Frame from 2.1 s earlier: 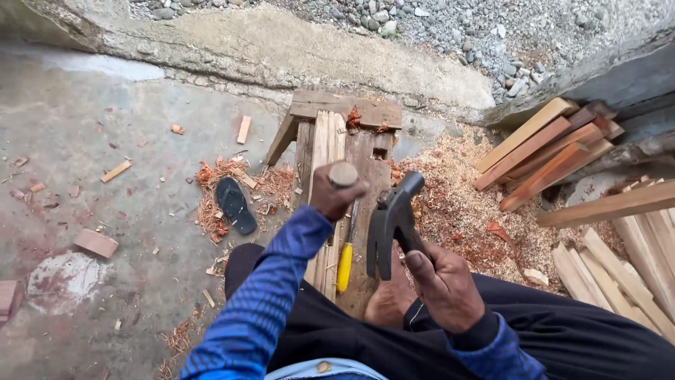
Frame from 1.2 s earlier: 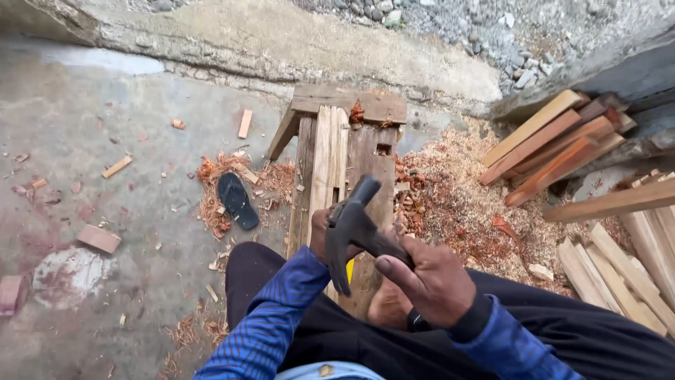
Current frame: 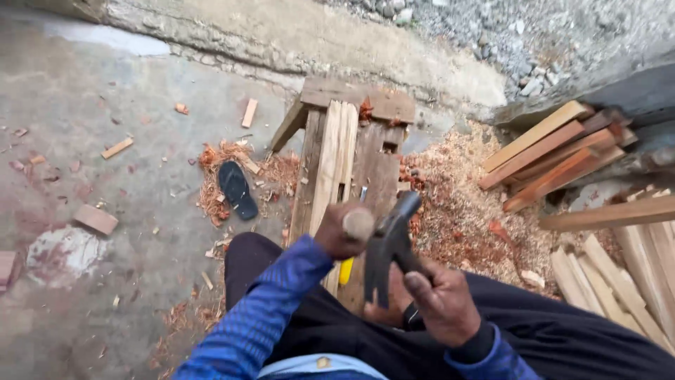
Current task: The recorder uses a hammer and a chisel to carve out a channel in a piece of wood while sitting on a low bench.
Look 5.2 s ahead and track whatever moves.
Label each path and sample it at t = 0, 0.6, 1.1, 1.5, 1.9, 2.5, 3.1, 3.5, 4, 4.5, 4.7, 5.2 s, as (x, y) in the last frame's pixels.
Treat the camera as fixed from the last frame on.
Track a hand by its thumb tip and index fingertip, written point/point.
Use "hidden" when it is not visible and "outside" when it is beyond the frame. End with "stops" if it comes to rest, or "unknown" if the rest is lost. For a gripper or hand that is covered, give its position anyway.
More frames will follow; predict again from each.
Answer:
claw hammer: (394, 241) (432, 244) (433, 237) (434, 230) (382, 223) (418, 225) (422, 249) (386, 211) (409, 231) (413, 238) (367, 233) (506, 235)
wide chisel with wooden handle: (355, 225) (343, 191) (355, 190) (372, 221) (377, 249) (364, 217) (361, 228) (360, 185) (368, 230) (358, 229) (352, 207) (339, 157)
left hand: (375, 233)/(368, 216) (376, 197)/(361, 193) (383, 198)/(369, 194) (391, 225)/(382, 219) (381, 237)/(373, 224) (389, 226)/(376, 219) (382, 237)/(371, 230) (366, 193)/(371, 187) (387, 237)/(377, 231) (369, 240)/(368, 223) (375, 244)/(368, 229) (364, 174)/(347, 166)
right hand: (404, 279)/(407, 281) (441, 271)/(425, 272) (443, 264)/(426, 273) (438, 256)/(424, 252) (398, 258)/(409, 259) (428, 262)/(418, 269) (427, 280)/(420, 256) (401, 260)/(402, 255) (427, 267)/(415, 268) (413, 273)/(417, 270) (390, 265)/(413, 259) (509, 245)/(489, 269)

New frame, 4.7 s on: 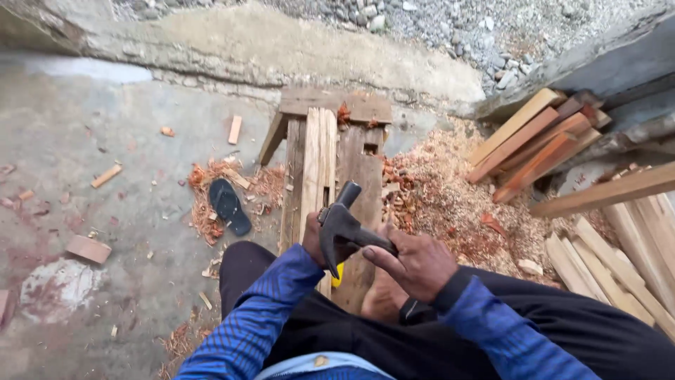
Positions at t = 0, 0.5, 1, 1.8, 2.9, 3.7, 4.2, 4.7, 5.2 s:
claw hammer: (346, 227) (475, 214) (642, 150) (586, 152) (530, 209) (446, 212) (428, 229) (416, 230) (397, 214)
wide chisel with wooden handle: (330, 204) (313, 157) (359, 151) (350, 148) stops
narrow chisel with yellow handle: (337, 272) (337, 272) (337, 272) (351, 191) (304, 76) (283, 124) (320, 99) (324, 94) (330, 112)
left hand: (359, 240)/(350, 225) (342, 172)/(325, 166) (377, 199)/(375, 195) (341, 262)/(344, 253) (340, 175)/(326, 182) (302, 174)/(288, 169) (340, 176)/(329, 181) (355, 189)/(339, 199) (365, 207)/(349, 215)
right hand: (370, 255)/(393, 248) (479, 224)/(463, 249) (639, 160)/(597, 161) (576, 147)/(561, 160) (511, 250)/(489, 265) (451, 244)/(436, 254) (442, 251)/(423, 250) (432, 250)/(412, 256) (416, 234)/(397, 231)

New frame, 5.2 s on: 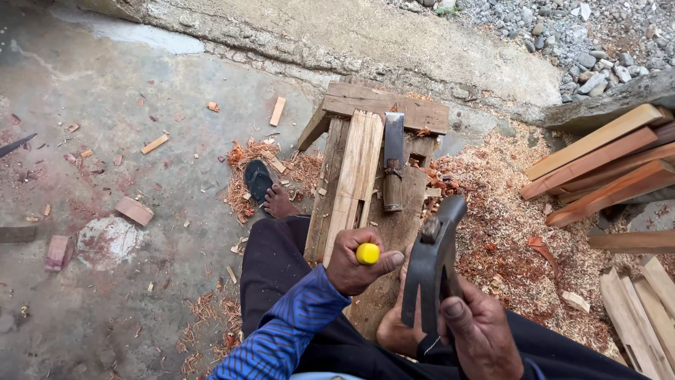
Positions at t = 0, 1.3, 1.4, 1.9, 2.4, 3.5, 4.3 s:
claw hammer: (435, 269) (388, 273) (410, 280) (461, 286) (448, 290) (398, 283) (541, 293)
narrow chisel with yellow handle: (366, 253) (361, 256) (364, 215) (361, 234) (368, 244) hidden (421, 261)
left hand: (399, 257)/(379, 259) (382, 253)/(377, 253) (390, 228)/(380, 229) (391, 237)/(375, 242) (399, 248)/(382, 255) (401, 287)/(406, 269) (436, 279)/(449, 256)
right hand: (454, 306)/(432, 285) (404, 319)/(410, 295) (420, 317)/(414, 312) (472, 322)/(445, 323) (459, 324)/(428, 302) (413, 316)/(417, 318) (523, 319)/(484, 310)

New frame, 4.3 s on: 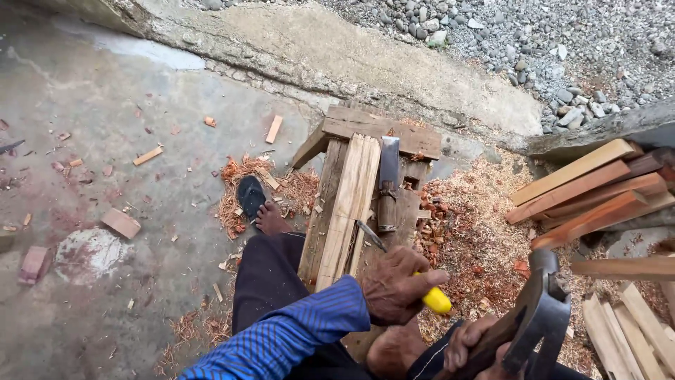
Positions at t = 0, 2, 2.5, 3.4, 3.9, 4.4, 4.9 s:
claw hammer: (530, 317) (420, 261) (472, 265) (646, 279) (663, 277) (538, 320) (481, 293)
narrow chisel with yellow handle: (417, 283) (379, 259) (373, 251) (399, 154) (383, 187) (385, 216) (390, 242)
left hand: (431, 301)/(443, 278) (400, 257)/(390, 245) (406, 261)/(377, 255) (422, 162)/(406, 175) (411, 203)/(395, 199) (408, 234)/(395, 225) (407, 259)/(397, 247)
right hand: (514, 342)/(475, 333) (425, 290)/(422, 282) unknown

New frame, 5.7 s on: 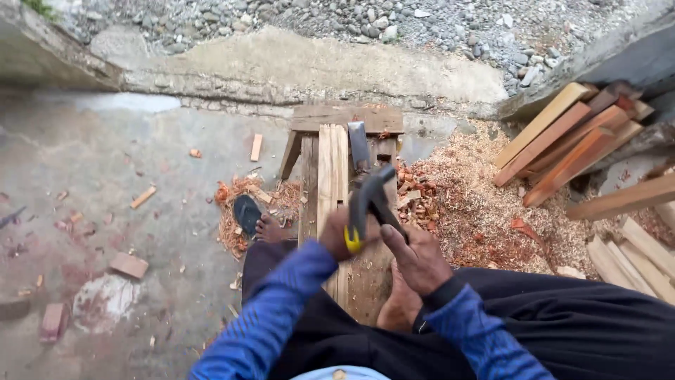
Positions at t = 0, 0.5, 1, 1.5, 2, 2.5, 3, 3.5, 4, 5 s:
claw hammer: (374, 203) (459, 232) (434, 219) (396, 214) (376, 193) (507, 290) (587, 289) (549, 141) (543, 109) (400, 297)
narrow chisel with yellow handle: (352, 239) (331, 169) (328, 176) (336, 210) (344, 201) (379, 290) (316, 233) (329, 213) (318, 201) (352, 262)
left hand: (379, 234)/(363, 225) (364, 166)/(349, 178) (356, 170)/(343, 183) (358, 193)/(346, 207) (363, 210)/(353, 211) (379, 286)/(375, 276) (341, 253)/(318, 231) (338, 216)/(331, 206) (326, 200)/(321, 192) (360, 318)/(368, 306)
right hand: (384, 237)/(398, 248) (459, 253)/(442, 266) (441, 246)/(423, 257) (404, 241)/(392, 239) (386, 227)/(388, 237) (454, 304)/(468, 307) (656, 205)/(633, 223) (561, 108)/(536, 149) (538, 103)/(510, 137) (402, 317)/(401, 299)

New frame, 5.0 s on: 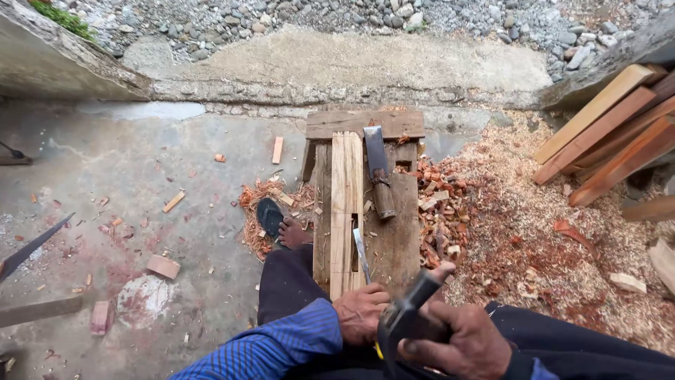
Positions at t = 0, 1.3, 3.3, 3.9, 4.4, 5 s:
claw hammer: (411, 322) (400, 338) (386, 351) (454, 291) (368, 228) (499, 337)
narrow chisel with yellow handle: (366, 277) (360, 265) (362, 184) (356, 189) (349, 200) (340, 215)
left hand: (374, 336)/(382, 324) (377, 336)/(369, 322) (397, 202)/(379, 187) (388, 198)/(371, 196) (396, 223)/(381, 224) (365, 225)/(359, 203)
right hand: (413, 345)/(413, 325) (388, 367)/(417, 342) outside/(404, 379) (462, 312)/(438, 294) (374, 249)/(378, 267) (489, 352)/(467, 355)

